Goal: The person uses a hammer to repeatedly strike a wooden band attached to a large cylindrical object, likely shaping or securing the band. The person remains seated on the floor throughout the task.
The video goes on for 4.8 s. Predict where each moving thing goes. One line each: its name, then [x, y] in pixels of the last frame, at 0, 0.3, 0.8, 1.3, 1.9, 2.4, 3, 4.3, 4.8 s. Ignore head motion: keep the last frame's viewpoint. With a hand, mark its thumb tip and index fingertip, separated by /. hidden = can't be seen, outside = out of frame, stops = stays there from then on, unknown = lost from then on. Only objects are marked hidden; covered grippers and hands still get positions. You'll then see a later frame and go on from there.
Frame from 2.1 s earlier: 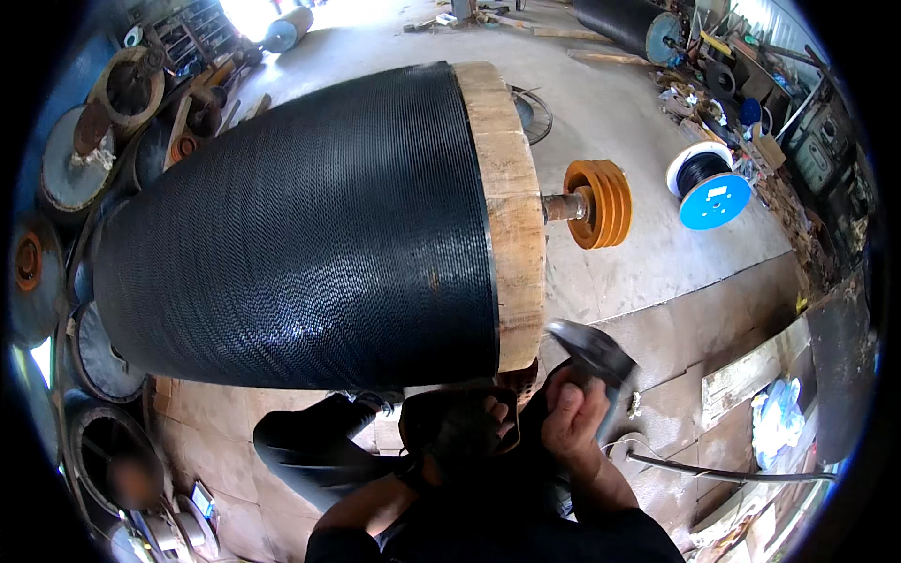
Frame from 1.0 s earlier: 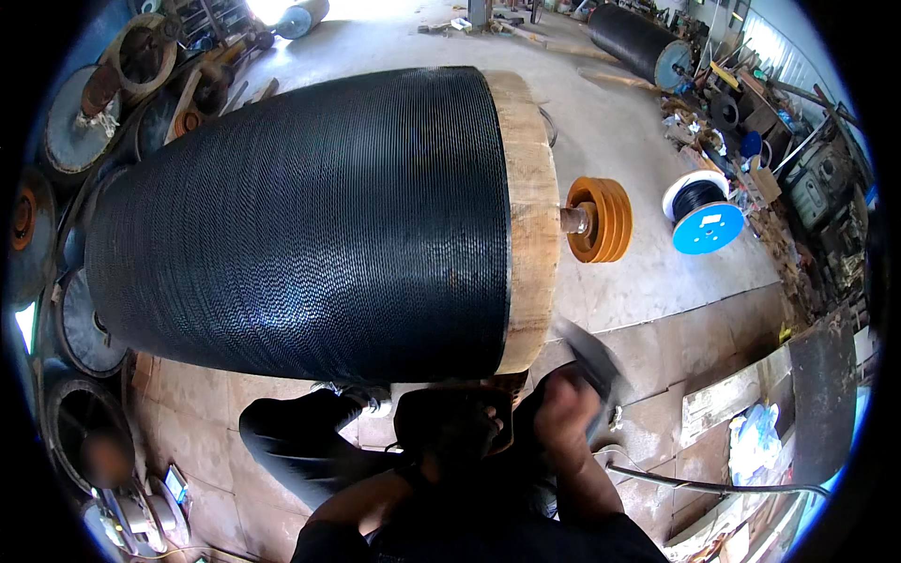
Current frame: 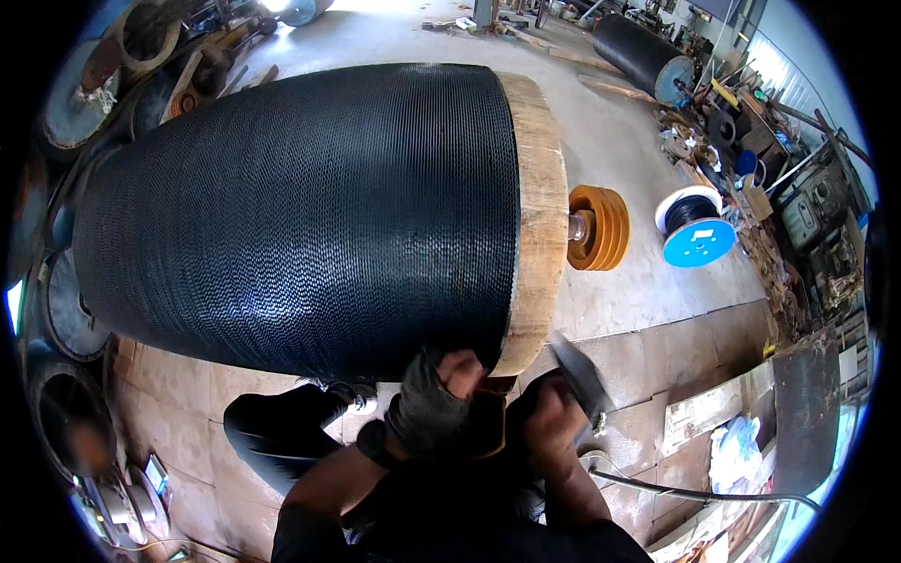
hammer: [577, 374] [556, 357] [523, 350] [526, 350] [532, 346] [549, 343] [548, 348] [573, 356] [563, 352]
left hand: [473, 381]/[477, 366] [430, 293]/[439, 280] [421, 267]/[430, 253] [490, 344]/[504, 307] [505, 336]/[510, 284] [506, 344]/[492, 284] [479, 439]/[481, 417] [458, 272]/[477, 252] [462, 265]/[480, 244]
right hand: [541, 380]/[545, 376] [536, 375]/[542, 372] [520, 382]/[532, 373] [524, 392]/[533, 381] [530, 389]/[542, 377] [550, 388]/[552, 385] [548, 386]/[546, 391] stops

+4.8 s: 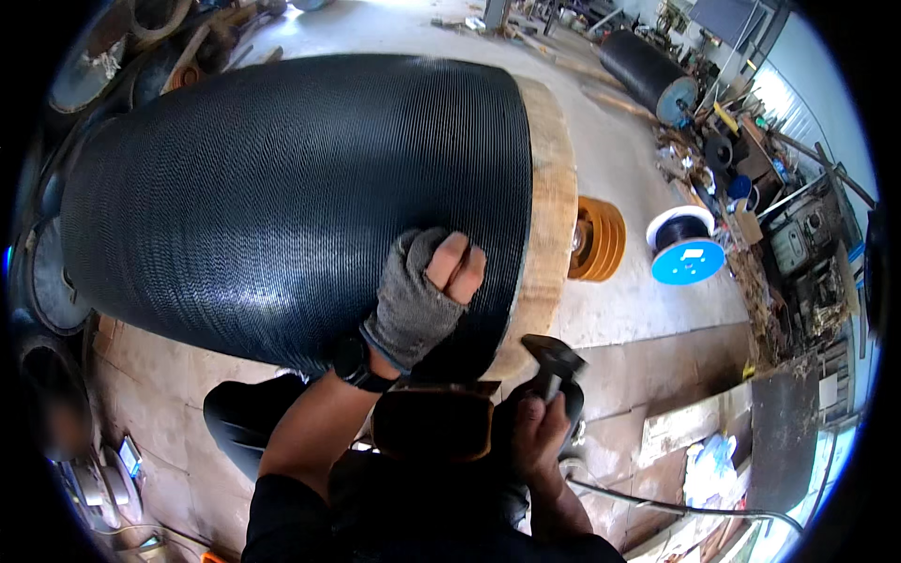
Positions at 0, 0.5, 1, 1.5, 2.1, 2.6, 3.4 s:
hammer: [553, 360] [615, 434] [535, 343] [567, 417] [525, 355] [523, 350] [535, 352]
left hand: [462, 266]/[484, 247] [459, 255]/[478, 232] [459, 250]/[478, 225] [444, 230]/[469, 203] [478, 347]/[502, 319] [496, 345]/[512, 294] [504, 337]/[503, 285]
right hand: [534, 398]/[530, 401] [545, 399]/[539, 401] [527, 383]/[533, 389] [516, 395]/[530, 381] [516, 399]/[525, 395] [521, 393]/[527, 387] [523, 395]/[534, 388]

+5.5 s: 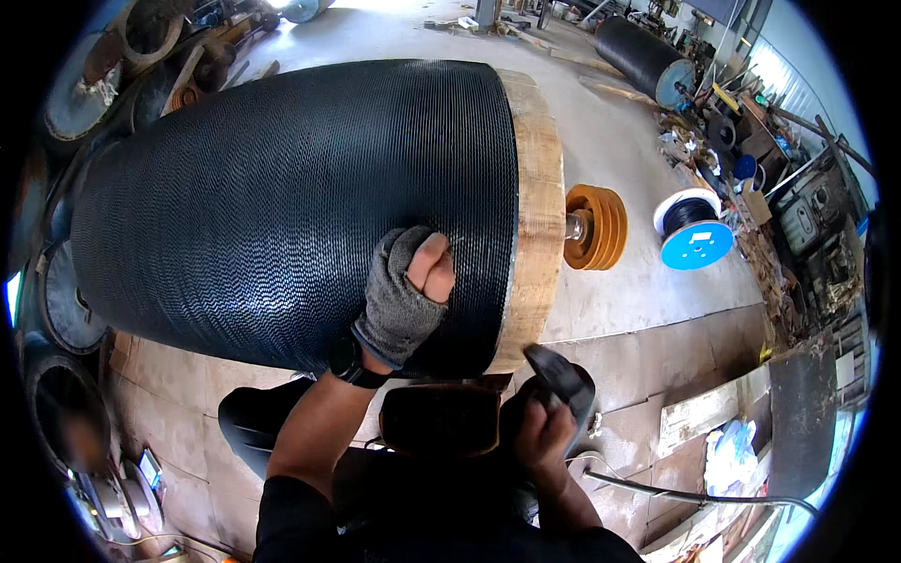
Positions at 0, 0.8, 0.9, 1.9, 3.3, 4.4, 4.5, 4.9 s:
hammer: [555, 373] [528, 338] [525, 349] [526, 335] [587, 406] [593, 405] [536, 333] [543, 336]
left hand: [442, 264]/[455, 247] [420, 224]/[448, 196] [422, 234]/[446, 206] [506, 329]/[500, 275] [480, 439]/[485, 430] [435, 263]/[458, 241] [435, 260]/[458, 238] [428, 246]/[450, 228]
right hand: [532, 393]/[534, 392] [522, 380]/[531, 369] [515, 383]/[529, 374] [522, 382]/[537, 371] [539, 387]/[533, 391] [539, 385]/[543, 383] [527, 375]/[534, 378] [530, 379]/[541, 370]

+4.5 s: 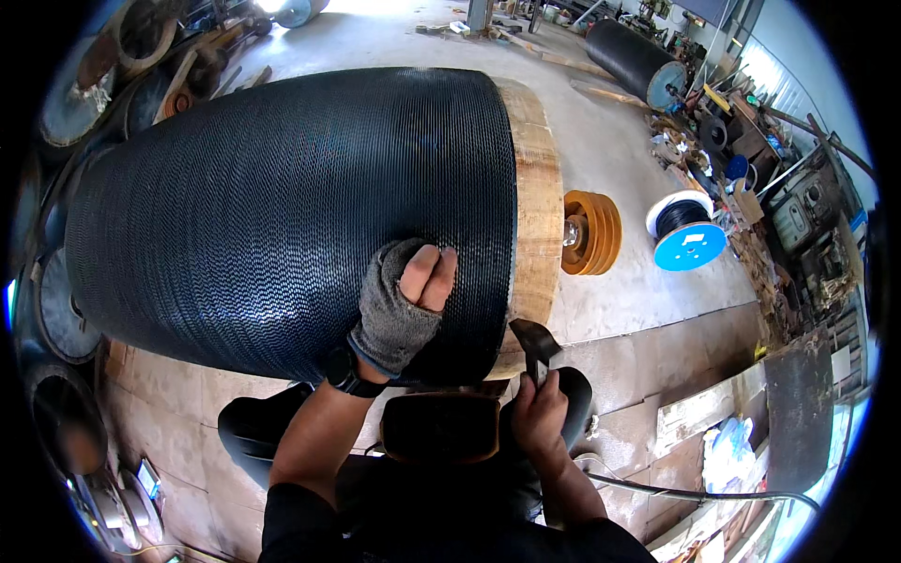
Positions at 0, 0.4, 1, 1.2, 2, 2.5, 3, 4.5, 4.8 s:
hammer: [535, 343] [543, 347] [518, 360] [524, 361] [552, 371] [532, 359] [597, 436] [603, 441] [586, 424]
left hand: [436, 274]/[460, 253] [429, 260]/[452, 243] [488, 359]/[503, 335] [485, 356]/[507, 324] [510, 353]/[498, 299] [468, 444]/[478, 424] [472, 451]/[478, 434] [437, 268]/[461, 246] [444, 263]/[462, 238]
right hand: [526, 385]/[534, 388] [530, 389]/[540, 380] [513, 401]/[526, 391] [518, 401]/[531, 391] [532, 398]/[543, 392] [533, 395]/[536, 392] [544, 411]/[542, 410] [540, 406]/[540, 404] [535, 411]/[536, 408]

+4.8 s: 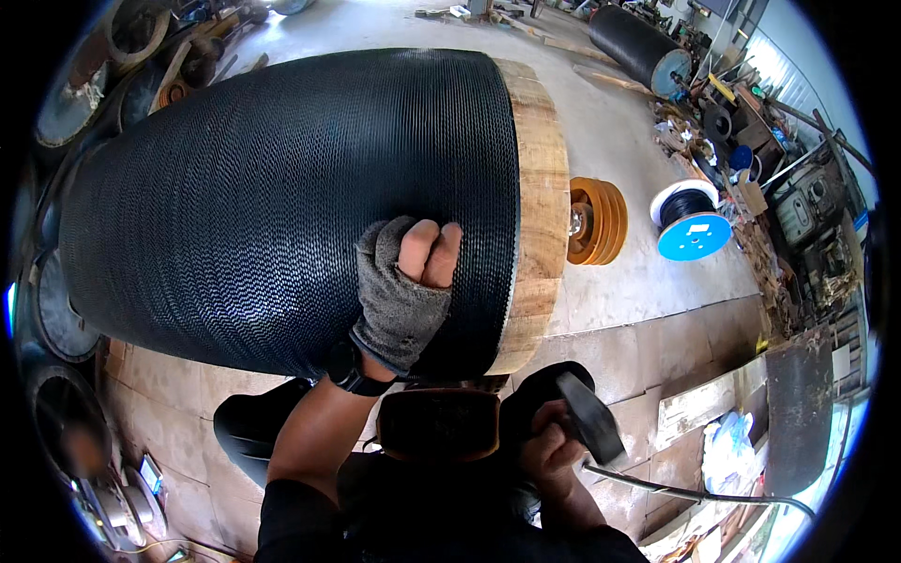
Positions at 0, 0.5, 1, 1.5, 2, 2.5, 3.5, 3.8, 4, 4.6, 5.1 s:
hammer: [587, 418] [534, 339] [519, 358] [523, 353] [546, 364] [545, 338] [550, 366] [551, 369] [557, 368] [523, 339] [539, 354]
left hand: [438, 252]/[456, 226] [435, 238]/[455, 209] [446, 256]/[465, 226] [487, 345]/[504, 308] [502, 339]/[498, 277] [496, 356]/[491, 309] [345, 498]/[334, 496] [349, 496]/[340, 495] [352, 490]/[344, 489] [238, 467]/[228, 464] [435, 446]/[429, 433]
right hand: [535, 404]/[536, 401] [521, 379]/[532, 372] [514, 394]/[527, 386] [519, 394]/[529, 387] [527, 393]/[540, 383] [538, 382]/[541, 383] [542, 399]/[531, 402] [544, 402]/[532, 403] [546, 401]/[534, 404] [528, 389]/[532, 377] [533, 389]/[536, 388]

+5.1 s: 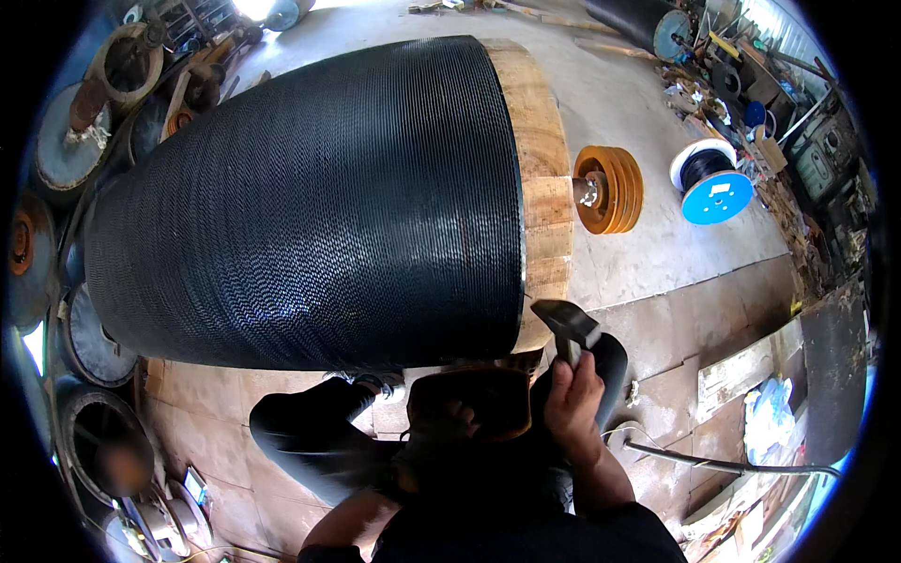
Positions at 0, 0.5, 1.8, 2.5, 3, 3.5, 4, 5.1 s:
hammer: [566, 327] [639, 399] [609, 362] [617, 363] [564, 319] [551, 330] [550, 320] [559, 308]
large wooden drum wrapped in black wire: [339, 208] [339, 208] [339, 208] [339, 208] [348, 204] [370, 199] stops
left hand: [470, 430]/[463, 417] [473, 415]/[471, 405] [439, 238]/[448, 216] [427, 223]/[446, 197] [414, 203]/[436, 173] [477, 286]/[485, 263] [506, 310]/[520, 275] [529, 305]/[510, 245]
right hand: [562, 363]/[565, 362] [579, 379]/[579, 365] [579, 373]/[575, 376] [577, 372]/[574, 370] [551, 346]/[563, 339] [545, 368]/[559, 358] [551, 363]/[562, 359] [558, 352]/[570, 349]

